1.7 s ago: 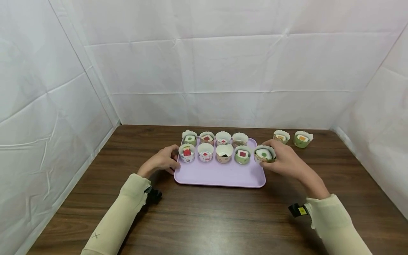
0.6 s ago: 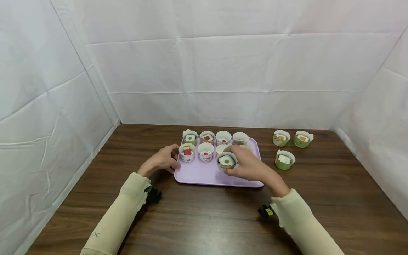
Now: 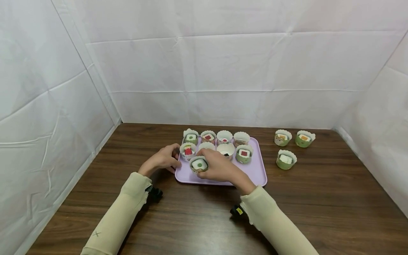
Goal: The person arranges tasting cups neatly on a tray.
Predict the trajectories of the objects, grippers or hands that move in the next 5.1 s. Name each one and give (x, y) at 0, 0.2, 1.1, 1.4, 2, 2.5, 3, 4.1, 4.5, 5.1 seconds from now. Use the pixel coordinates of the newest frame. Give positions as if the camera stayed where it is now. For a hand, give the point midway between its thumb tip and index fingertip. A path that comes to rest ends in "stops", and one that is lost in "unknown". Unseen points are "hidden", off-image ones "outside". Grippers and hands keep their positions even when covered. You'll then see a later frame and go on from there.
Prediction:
patterned paper cup with green-dot sushi piece: (199, 165) (195, 166) (187, 167) stops
right hand: (200, 165) (197, 165) (191, 168) (191, 166) (193, 166) (204, 166) (229, 161) (279, 147) (280, 151) (281, 153)

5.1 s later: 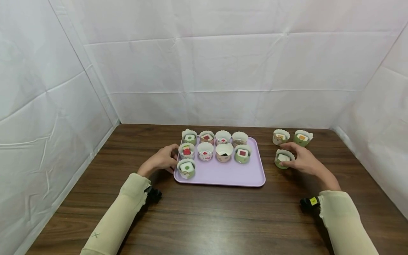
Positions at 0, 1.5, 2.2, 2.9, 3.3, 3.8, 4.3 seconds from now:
green paper cup with plain white sushi piece: (284, 159) (285, 159) (284, 156) (278, 154) (273, 155) (263, 159) (253, 162)
right hand: (279, 153) (279, 156) (278, 153) (272, 151) (267, 154) (258, 158) (249, 162)

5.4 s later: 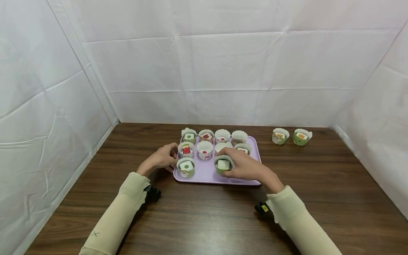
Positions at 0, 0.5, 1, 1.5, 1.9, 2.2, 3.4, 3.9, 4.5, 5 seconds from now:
green paper cup with plain white sushi piece: (224, 165) (211, 165) (208, 168) stops
right hand: (221, 165) (209, 164) (206, 166) (204, 166) (204, 165) (206, 165) (232, 152) (252, 137) (270, 128) (275, 126)

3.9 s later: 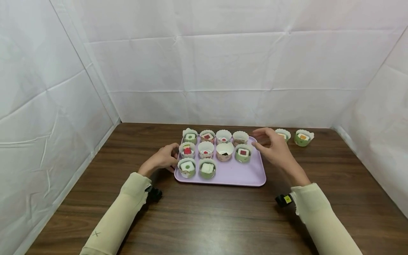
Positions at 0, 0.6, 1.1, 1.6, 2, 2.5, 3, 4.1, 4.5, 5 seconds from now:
patterned paper cup with orange-topped sushi piece: (283, 135) (283, 135) (283, 135) (283, 135) (283, 135) (281, 136) (281, 137) (276, 146) (274, 149) (269, 153)
right hand: (254, 137) (272, 129) (276, 127) (276, 129) (276, 130) (278, 133) (278, 133) (272, 143) (270, 145) (265, 150)

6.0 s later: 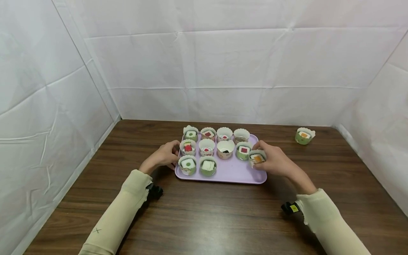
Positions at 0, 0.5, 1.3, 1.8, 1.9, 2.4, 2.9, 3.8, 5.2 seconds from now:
patterned paper cup with orange-topped sushi piece: (257, 159) (249, 162) (232, 163) (228, 165) stops
right hand: (253, 157) (245, 160) (229, 162) (225, 162) (225, 162) (227, 166) (229, 167) (239, 154) (284, 135)

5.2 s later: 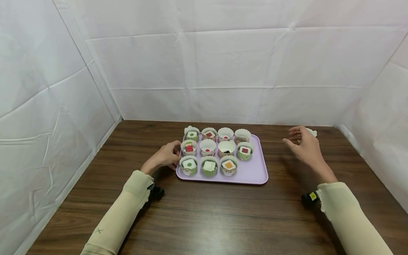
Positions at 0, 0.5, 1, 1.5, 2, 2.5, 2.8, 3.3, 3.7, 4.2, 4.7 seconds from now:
green paper cup with orange-topped sushi piece: (308, 135) (308, 135) (308, 135) (306, 136) (305, 136) (306, 137) (306, 138) (304, 140) (297, 142) (285, 145) (273, 150)
right hand: (286, 135) (298, 124) (304, 128) (303, 131) (304, 133) (305, 134) (305, 134) (304, 136) (295, 137) (282, 141) (270, 148)

